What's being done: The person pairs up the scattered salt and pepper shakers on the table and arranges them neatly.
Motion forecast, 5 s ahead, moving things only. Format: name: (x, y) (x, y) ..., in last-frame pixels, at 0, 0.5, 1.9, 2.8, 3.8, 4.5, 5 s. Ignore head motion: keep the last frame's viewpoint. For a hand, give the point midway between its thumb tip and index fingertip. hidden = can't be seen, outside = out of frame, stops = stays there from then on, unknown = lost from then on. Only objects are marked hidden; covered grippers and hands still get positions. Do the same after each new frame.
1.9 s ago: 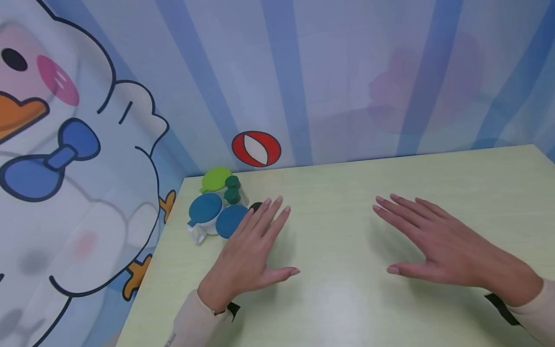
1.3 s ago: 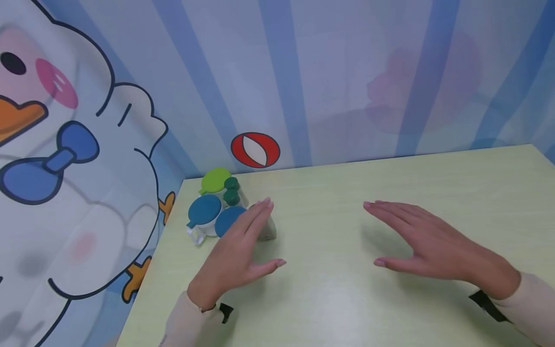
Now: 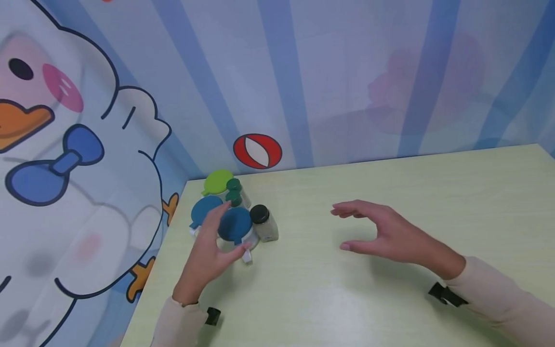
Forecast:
right hand: (332, 224) (315, 225) (284, 217) (269, 213) (263, 217) stops

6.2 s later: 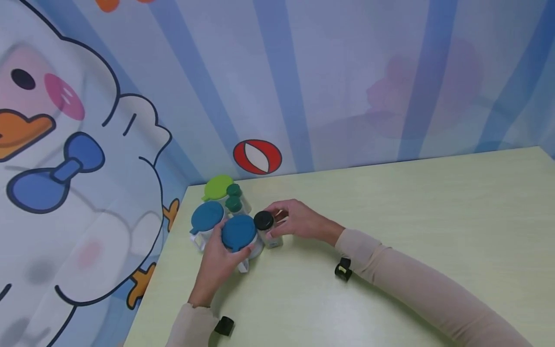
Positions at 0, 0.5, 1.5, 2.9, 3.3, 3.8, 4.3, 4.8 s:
white pot with blue lid: (241, 236) (252, 234) (330, 238) (388, 230) (406, 235) (415, 238) (420, 240) (425, 241)
spice jar with black cap: (268, 229) (284, 228) (382, 234) (455, 229) (462, 228) (463, 229) stops
left hand: (242, 226) (254, 224) (325, 226) (380, 217) (397, 221) (405, 223) (405, 225) (407, 229)
right hand: (264, 223) (278, 221) (371, 225) (442, 217) (447, 216) stops

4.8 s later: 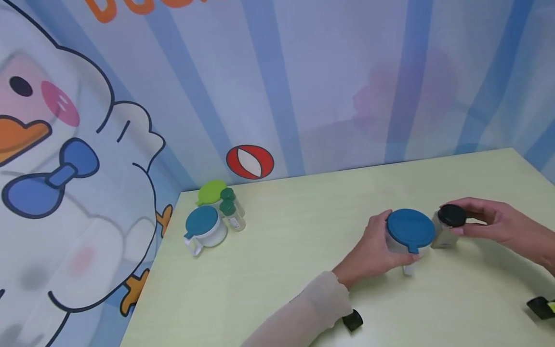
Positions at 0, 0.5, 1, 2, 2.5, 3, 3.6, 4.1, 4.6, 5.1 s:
smaller white pot with blue lid: (206, 226) (206, 226) (206, 226) (206, 226) (206, 226) (206, 226) (206, 226) (213, 230) (217, 231) (219, 233)
left hand: (394, 226) (397, 227) (377, 224) (279, 215) (238, 210) (216, 208) (207, 213) (212, 218) (217, 221) (220, 223)
right hand: (433, 213) (432, 214) (425, 205) (311, 206) (286, 206) (266, 206) (250, 203) (243, 204) (235, 208) (237, 209)

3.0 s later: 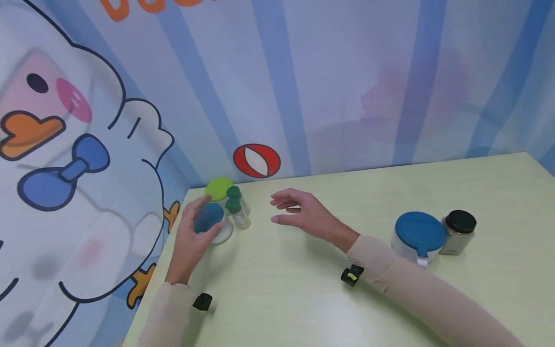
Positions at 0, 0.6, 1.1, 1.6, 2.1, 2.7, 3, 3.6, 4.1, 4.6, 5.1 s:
smaller white pot with blue lid: (212, 223) (212, 223) (218, 227) (223, 229) (224, 231) (226, 231) (227, 231) (247, 227) (271, 226) (300, 228) (322, 232)
small shaker with green cap: (238, 213) (238, 213) (238, 213) (242, 213) (246, 215) (249, 216) (256, 217) (286, 219) (318, 216) (348, 220) (367, 229)
left hand: (222, 206) (213, 210) (218, 215) (223, 219) (225, 221) unknown
right hand: (272, 205) (256, 202) (249, 203) (241, 207) (243, 208) (245, 208) (251, 208) (279, 211) (310, 208) (339, 213) (355, 220)

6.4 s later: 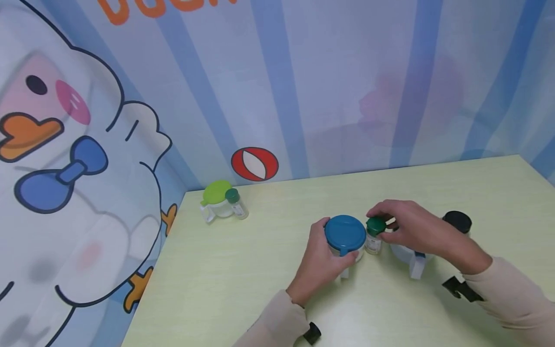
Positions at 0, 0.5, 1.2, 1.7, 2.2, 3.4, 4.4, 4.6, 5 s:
left hand: (338, 229) (337, 231) (336, 231) (328, 227) (302, 220) (228, 199) (219, 190) stops
right hand: (364, 223) (364, 223) (366, 221) (358, 211) (329, 208) (264, 213) (241, 202) (241, 197) (241, 194)

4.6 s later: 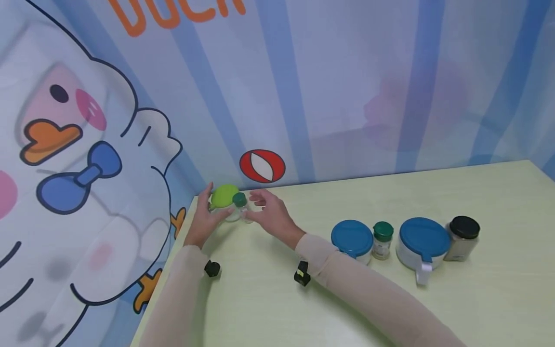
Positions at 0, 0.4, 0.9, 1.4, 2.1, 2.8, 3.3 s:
small shaker with green cap: (243, 207) (243, 207) (245, 209) (248, 212) (259, 218) (285, 229) (303, 236)
white pot with lime-green lid: (225, 201) (226, 202) (229, 205) (230, 206) (228, 207) (242, 219) (264, 233)
left hand: (227, 192) (227, 195) (231, 199) (233, 200) (231, 201) (244, 212) (265, 226)
right hand: (248, 201) (248, 198) (244, 203) (245, 204) (255, 208) (279, 223) (296, 232)

